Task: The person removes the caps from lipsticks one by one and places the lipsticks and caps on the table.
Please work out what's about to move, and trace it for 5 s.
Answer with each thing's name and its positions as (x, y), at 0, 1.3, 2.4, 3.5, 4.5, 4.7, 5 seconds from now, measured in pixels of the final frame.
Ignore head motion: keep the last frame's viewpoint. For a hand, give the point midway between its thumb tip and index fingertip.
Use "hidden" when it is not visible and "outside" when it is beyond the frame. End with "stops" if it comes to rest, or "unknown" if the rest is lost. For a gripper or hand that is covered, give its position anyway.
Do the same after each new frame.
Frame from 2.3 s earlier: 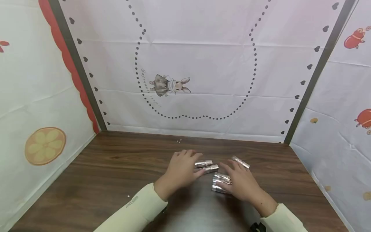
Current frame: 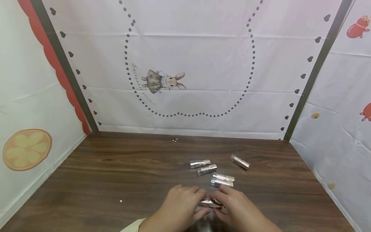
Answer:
right hand: (203, 204) (203, 202) (203, 209) (204, 209) (210, 208) (208, 207) (204, 208)

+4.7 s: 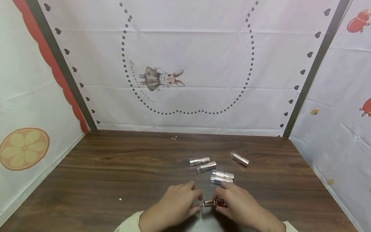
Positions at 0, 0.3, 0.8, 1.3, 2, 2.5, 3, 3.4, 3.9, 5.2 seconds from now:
silver lipstick tube: (223, 180) (223, 180) (223, 180) (223, 180) (223, 180) (223, 180) (221, 180) (223, 187) (221, 191) (215, 181)
clear lipstick cap: (213, 180) (213, 180) (213, 180) (213, 180) (213, 180) (213, 180) (213, 178) (214, 185) (213, 189) (205, 179)
left hand: (194, 204) (194, 205) (195, 205) (195, 204) (191, 208) (191, 207) (191, 207) (191, 207) (191, 208) (198, 183)
right hand: (208, 205) (204, 206) (203, 207) (202, 208) (202, 212) (216, 182) (217, 183) (217, 187) (216, 190) (209, 182)

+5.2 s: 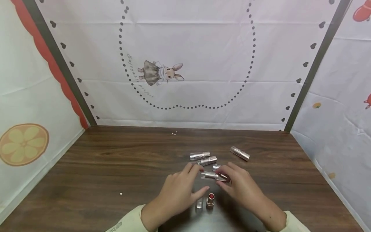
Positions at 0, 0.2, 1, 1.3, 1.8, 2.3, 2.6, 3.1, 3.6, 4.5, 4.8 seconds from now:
silver lipstick tube: (215, 177) (215, 178) (211, 179) (211, 179) (211, 180) (213, 176) (212, 178) (210, 185) (211, 184) (212, 182) (212, 181)
clear lipstick cap: (205, 175) (205, 176) (201, 178) (202, 178) (202, 179) (203, 174) (203, 176) (202, 184) (203, 184) stops
right hand: (209, 178) (207, 178) (204, 180) (204, 180) (205, 181) (205, 177) (205, 179) (203, 188) (203, 186) (204, 183) (204, 181)

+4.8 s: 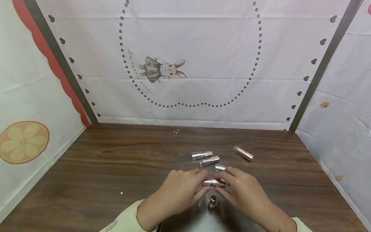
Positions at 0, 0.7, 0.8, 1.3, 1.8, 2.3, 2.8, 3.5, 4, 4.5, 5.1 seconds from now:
clear lipstick cap: (205, 182) (201, 176) (201, 176) (198, 177) (199, 184) (198, 186) stops
left hand: (201, 182) (198, 178) (197, 178) (194, 180) (193, 186) (192, 188) (191, 190) (191, 192) (191, 191) (189, 192) (187, 188)
right hand: (207, 183) (212, 179) (212, 179) (209, 182) (207, 187) (206, 191) (204, 190) (206, 185) (219, 168) (220, 174) (215, 174)

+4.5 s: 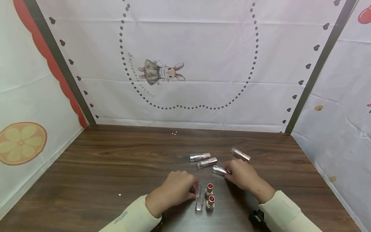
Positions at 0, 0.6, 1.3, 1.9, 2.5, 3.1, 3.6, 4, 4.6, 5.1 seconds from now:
silver lipstick tube: (223, 171) (221, 173) (219, 177) (215, 178) (214, 178) (214, 178) (214, 178) (213, 178) (214, 177) (216, 174)
clear lipstick cap: (216, 169) (212, 170) (207, 173) (204, 178) (203, 178) (204, 178) (203, 178) (203, 178) (200, 177) (199, 174)
left hand: (188, 193) (186, 189) (196, 168) (199, 179) (197, 180) (199, 178) (198, 179) (198, 180) (197, 179) (195, 175)
right hand: (218, 175) (213, 175) (208, 176) (204, 180) (205, 180) (206, 180) (206, 180) (206, 180) (206, 179) (208, 176)

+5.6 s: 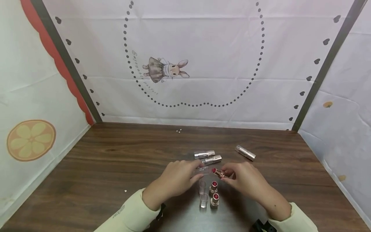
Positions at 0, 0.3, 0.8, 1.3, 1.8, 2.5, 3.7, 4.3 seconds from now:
silver lipstick tube: (219, 173) (218, 173) (216, 176) (216, 178) (215, 177) stops
clear lipstick cap: (203, 171) (202, 171) (200, 175) (200, 176) (200, 176) (201, 177) stops
capped silver lipstick: (246, 153) (246, 153) (246, 153) (246, 153) (246, 153) (246, 153) (241, 152) (224, 161)
left hand: (196, 170) (194, 171) (194, 177) (192, 181) (194, 176) (195, 177) (192, 177) (195, 161)
right hand: (213, 175) (212, 177) (209, 180) (208, 183) (208, 181) (216, 166) (236, 154) (217, 163)

